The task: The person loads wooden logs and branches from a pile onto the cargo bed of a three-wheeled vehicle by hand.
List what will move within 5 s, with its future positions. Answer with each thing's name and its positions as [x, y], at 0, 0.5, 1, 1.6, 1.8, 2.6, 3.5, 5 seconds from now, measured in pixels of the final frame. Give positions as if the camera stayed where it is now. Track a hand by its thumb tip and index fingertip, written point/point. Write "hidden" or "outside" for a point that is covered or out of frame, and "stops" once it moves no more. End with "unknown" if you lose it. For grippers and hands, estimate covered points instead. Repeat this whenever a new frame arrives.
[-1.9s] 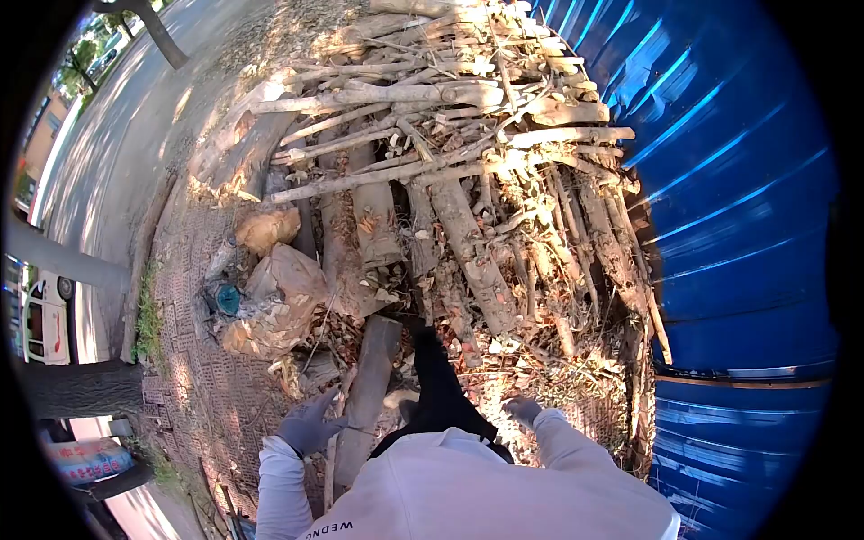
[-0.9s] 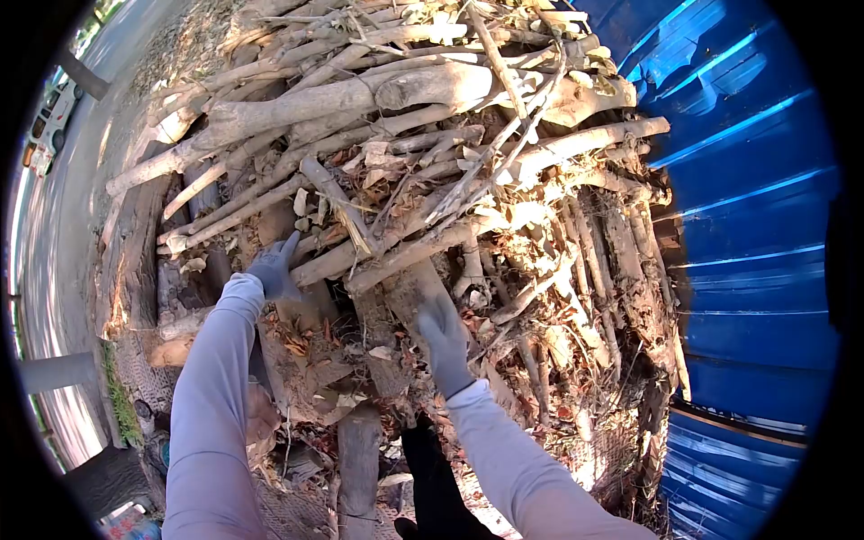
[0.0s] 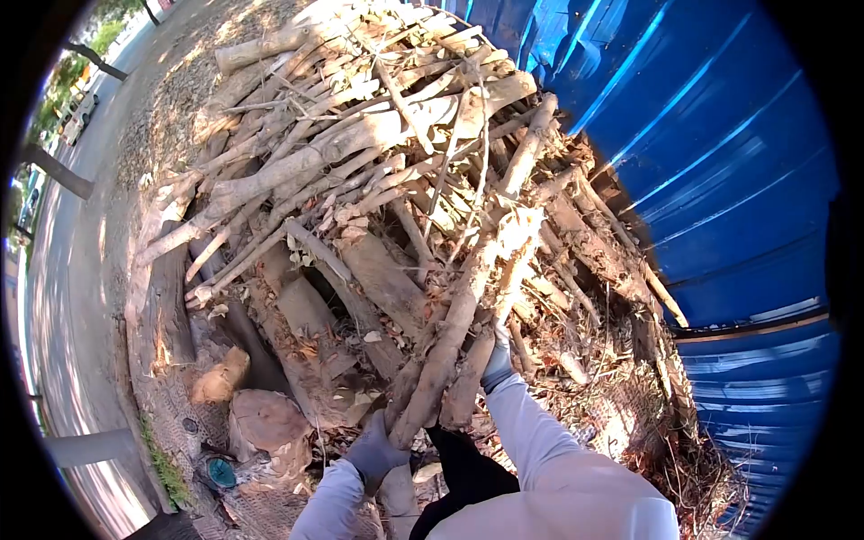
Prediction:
bunch of long forked branches: [479, 281] [517, 444] [527, 443] [522, 453] [520, 434] [534, 492] hidden hidden
left hand: [409, 454]/[380, 410] outside outside outside outside outside outside unknown
right hand: [495, 320]/[482, 315] [490, 494]/[491, 472] [509, 505]/[510, 504] [534, 492]/[513, 504] [554, 446]/[528, 467] [566, 494]/[519, 503] unknown

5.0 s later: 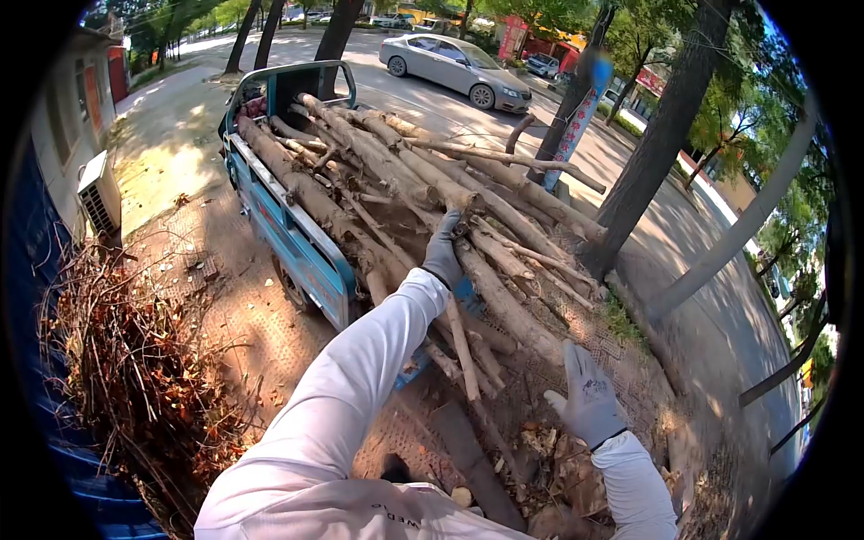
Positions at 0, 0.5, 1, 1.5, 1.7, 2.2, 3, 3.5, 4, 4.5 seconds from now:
bunch of long forked branches: [429, 193] [447, 137] [421, 145] [421, 145] [413, 139] [431, 148] hidden hidden hidden hidden
left hand: [456, 212]/[467, 209] [494, 134]/[489, 134] [330, 362]/[324, 348] [261, 365]/[256, 349] [260, 377]/[258, 357] [280, 399]/[283, 380] [468, 529]/[494, 514] outside outside outside/[629, 535]
right hand: [553, 388]/[572, 337] [591, 229]/[587, 192] [529, 340]/[543, 313] [463, 164]/[505, 129] [468, 140]/[488, 124] [416, 355]/[427, 328] outside outside outside outside

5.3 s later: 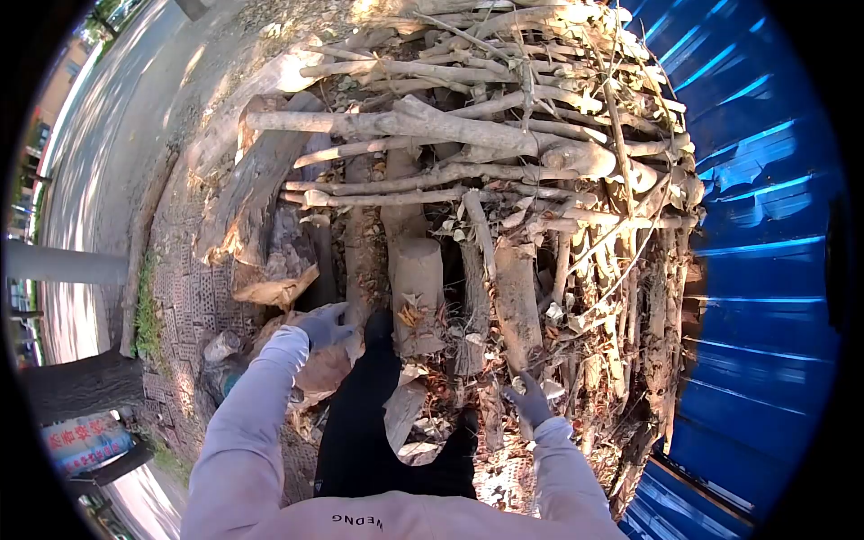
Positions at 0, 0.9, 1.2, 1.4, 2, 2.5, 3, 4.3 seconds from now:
thick knobby log: [513, 140] [535, 155] [575, 235] [618, 302] [623, 378] [570, 459] [501, 534] outside
left hand: [354, 330]/[346, 303] [365, 153]/[365, 123] [394, 314]/[375, 265] [450, 443]/[423, 405] outside/[465, 531] outside outside outside
right hand: [506, 390]/[524, 371] [491, 296]/[510, 284] [557, 292]/[538, 286] [631, 351]/[593, 320] [618, 382]/[606, 374] [510, 524]/[495, 518] outside unknown

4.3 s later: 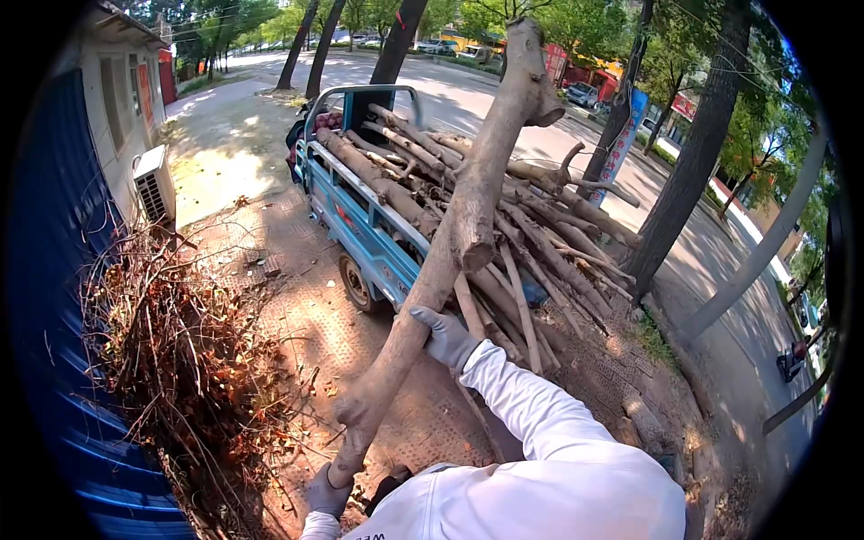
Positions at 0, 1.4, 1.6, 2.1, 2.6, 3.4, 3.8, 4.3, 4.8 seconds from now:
thick knobby log: [452, 243] [578, 203] [552, 213] [566, 209] [583, 216] hidden hidden hidden hidden
left hand: [352, 479]/[333, 468] [623, 271]/[620, 269] [568, 360]/[566, 348] [458, 363]/[442, 352] [457, 419]/[455, 402] [572, 516]/[588, 512] [527, 473]/[526, 469] [589, 488]/[587, 487] [641, 515]/[639, 509]
right hand: [416, 311]/[407, 304] [672, 283]/[655, 282] [661, 303]/[656, 302] [652, 270]/[653, 280] outside outside outside outside outside

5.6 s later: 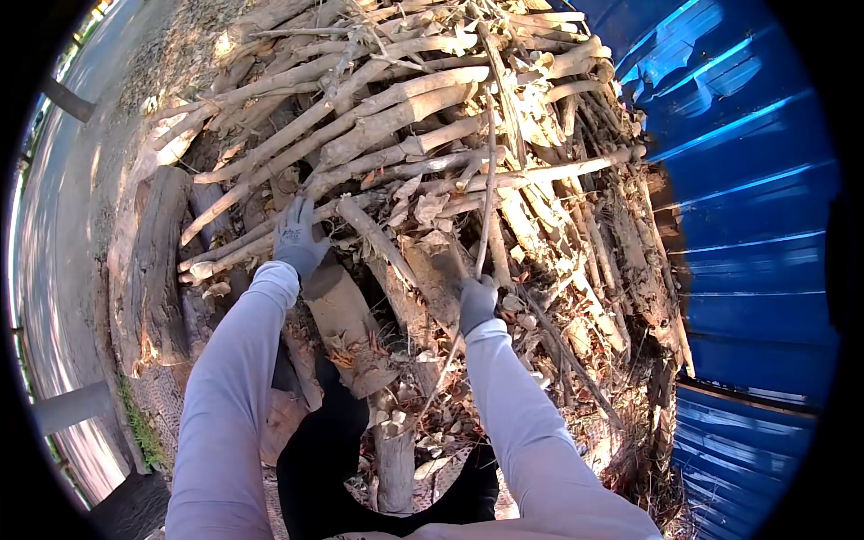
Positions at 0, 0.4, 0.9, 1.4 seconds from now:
thin curved stick: [481, 263] [583, 367] [597, 377] [602, 389]
long slender log: [425, 142] [425, 142] [448, 135] [485, 188]
left hand: [326, 242]/[308, 198] [320, 228]/[306, 172] [316, 233]/[298, 190] [317, 263]/[308, 227]
right hand: [462, 284]/[468, 278] [553, 370]/[560, 362] [558, 386]/[566, 377] [557, 404]/[563, 394]

